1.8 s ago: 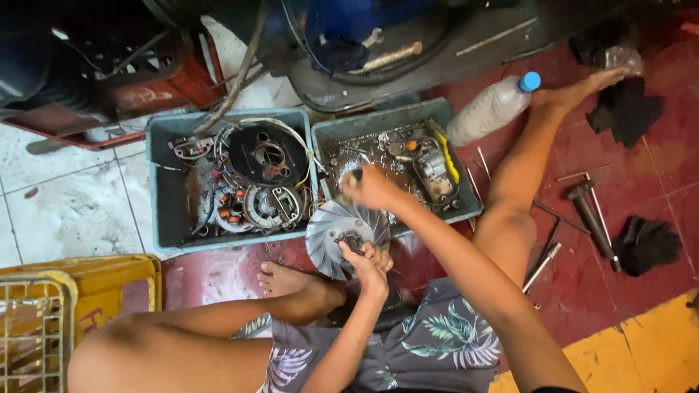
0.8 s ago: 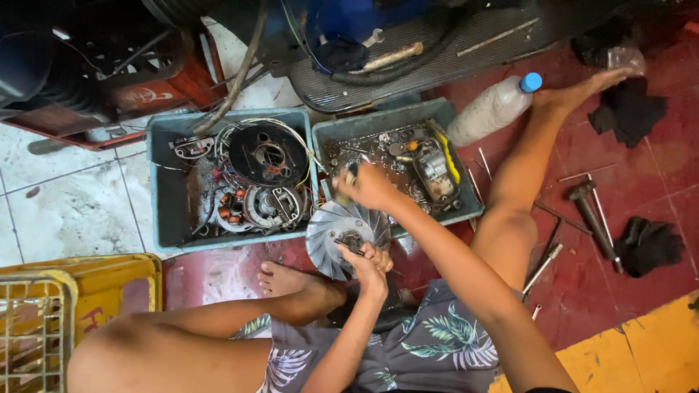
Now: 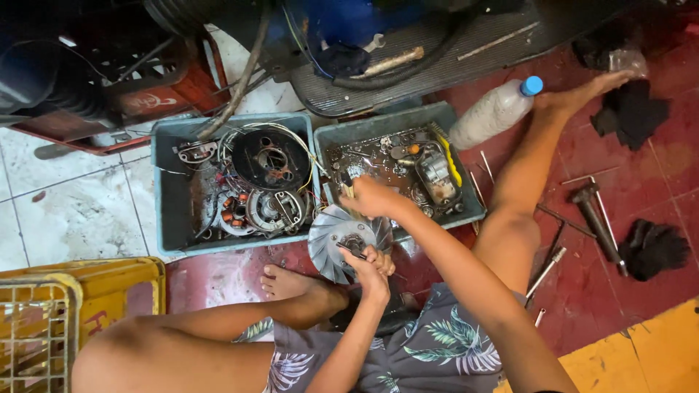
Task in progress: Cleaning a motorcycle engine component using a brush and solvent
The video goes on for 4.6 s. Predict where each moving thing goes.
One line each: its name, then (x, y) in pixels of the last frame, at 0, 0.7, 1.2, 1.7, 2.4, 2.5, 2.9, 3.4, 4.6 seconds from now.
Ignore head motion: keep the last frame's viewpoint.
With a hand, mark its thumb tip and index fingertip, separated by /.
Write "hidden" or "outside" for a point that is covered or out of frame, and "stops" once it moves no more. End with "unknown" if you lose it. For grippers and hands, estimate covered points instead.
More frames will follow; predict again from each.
round finned metal flywheel: (349, 242) (349, 241) (346, 242) (331, 238) (344, 228) stops
small yellow and black paintbrush: (348, 187) (328, 183) (373, 174) (410, 193) (381, 187) (376, 184) (412, 175) (442, 179) (399, 220)
left hand: (335, 249)/(368, 262) (335, 248)/(369, 261) (337, 236)/(356, 259) (324, 242)/(334, 271) (336, 238)/(335, 272) (334, 241)/(333, 273) (330, 240)/(328, 273) (337, 243)/(332, 274) (343, 239)/(336, 271)
right hand: (343, 206)/(352, 206) (316, 198)/(322, 192) (363, 170)/(363, 165) (422, 184)/(407, 188) (368, 194)/(374, 189) (370, 191)/(374, 189) (404, 184)/(404, 179) (438, 182)/(442, 167) (408, 212)/(398, 218)

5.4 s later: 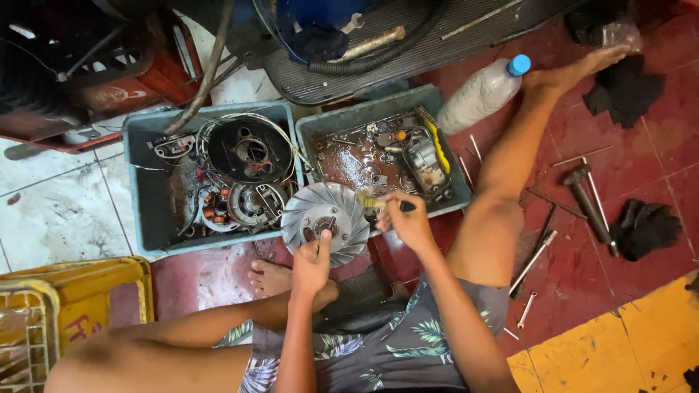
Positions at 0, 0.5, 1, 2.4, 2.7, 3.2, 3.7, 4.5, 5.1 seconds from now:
right hand: (388, 203)/(379, 205) (382, 210)/(381, 208) (380, 200)/(379, 210) (373, 193)/(370, 197) (381, 199)/(374, 200) (385, 189)/(380, 194) (385, 185)/(379, 192) (378, 185)/(376, 180) (368, 202)/(363, 199)

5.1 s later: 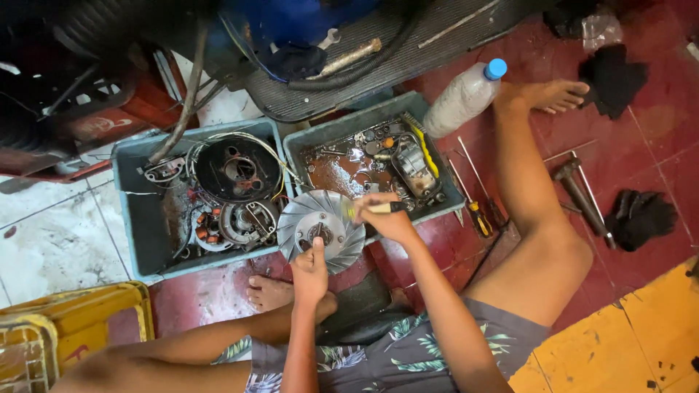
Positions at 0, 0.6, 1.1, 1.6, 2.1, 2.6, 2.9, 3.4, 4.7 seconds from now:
small yellow and black paintbrush: (374, 209) (371, 205) (371, 206) (373, 193) (370, 194) (361, 208) (363, 218) (367, 214) (381, 185)
right hand: (357, 214)/(352, 211) (355, 211)/(353, 206) (358, 209)/(354, 205) (370, 188)/(366, 184) (375, 194)/(368, 196) (368, 211)/(366, 216) (369, 222)/(367, 226) (375, 214)/(368, 215) (377, 192)/(371, 193)

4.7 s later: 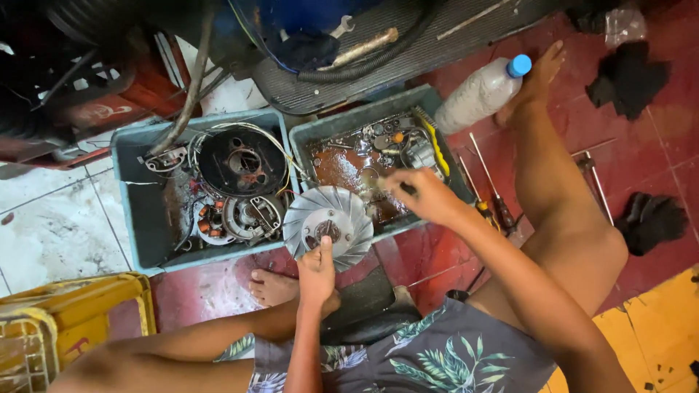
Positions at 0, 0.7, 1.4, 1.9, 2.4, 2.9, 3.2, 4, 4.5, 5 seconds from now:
small yellow and black paintbrush: (392, 186) (381, 209) (384, 195) (381, 206) (380, 211) (378, 204) (375, 210) (365, 202) (359, 214) (365, 187)
right hand: (388, 194)/(381, 194) (384, 207)/(380, 212) (388, 196)/(383, 200) (385, 204)/(381, 211) (386, 208)/(379, 211) (381, 199)/(379, 199) (373, 197)/(375, 202) (353, 208)/(363, 206) (348, 214)/(354, 212) (353, 194)/(357, 191)

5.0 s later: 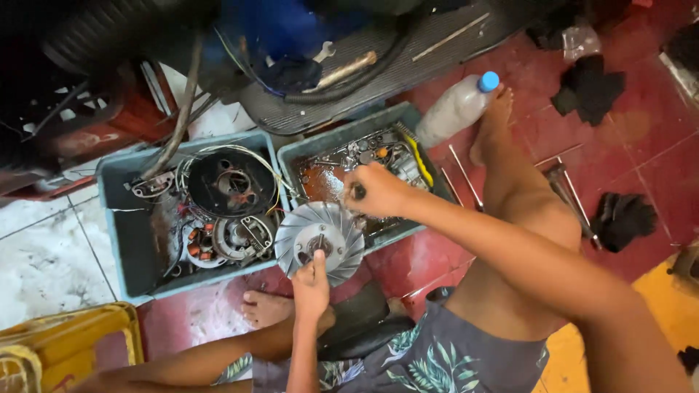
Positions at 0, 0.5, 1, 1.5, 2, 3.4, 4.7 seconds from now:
small yellow and black paintbrush: (354, 199) (350, 212) (351, 209) (352, 222) (352, 228) (355, 211) (350, 203)
right hand: (343, 206)/(347, 202) (344, 227)/(350, 223) (343, 211)/(349, 213) (343, 215)/(348, 212) (343, 219)/(351, 218) (347, 207)/(352, 207) (347, 199)/(349, 202)

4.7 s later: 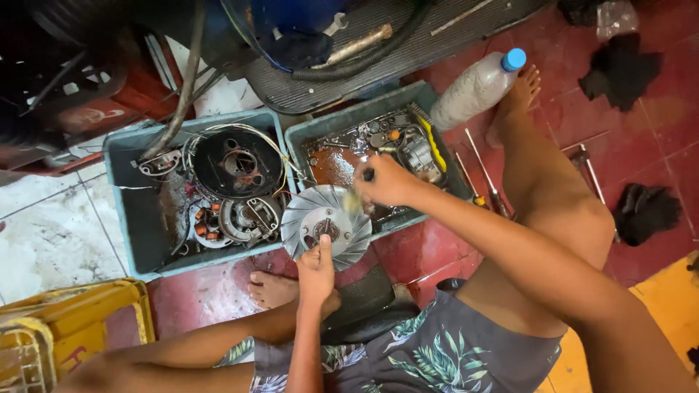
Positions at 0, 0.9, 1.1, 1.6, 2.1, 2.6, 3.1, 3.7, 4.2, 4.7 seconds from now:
small yellow and black paintbrush: (358, 190) (365, 184) (362, 194) (358, 201) (356, 204) (362, 190) (363, 186) (362, 199) (363, 191) (353, 170)
right hand: (355, 185)/(357, 189) (358, 186)/(355, 182) (358, 192)/(355, 192) (359, 196)/(353, 199) (358, 200)/(353, 203) (361, 191)/(356, 186) (365, 188)/(358, 189) (364, 197)/(357, 195) (364, 192)/(354, 190) (354, 163)/(349, 163)

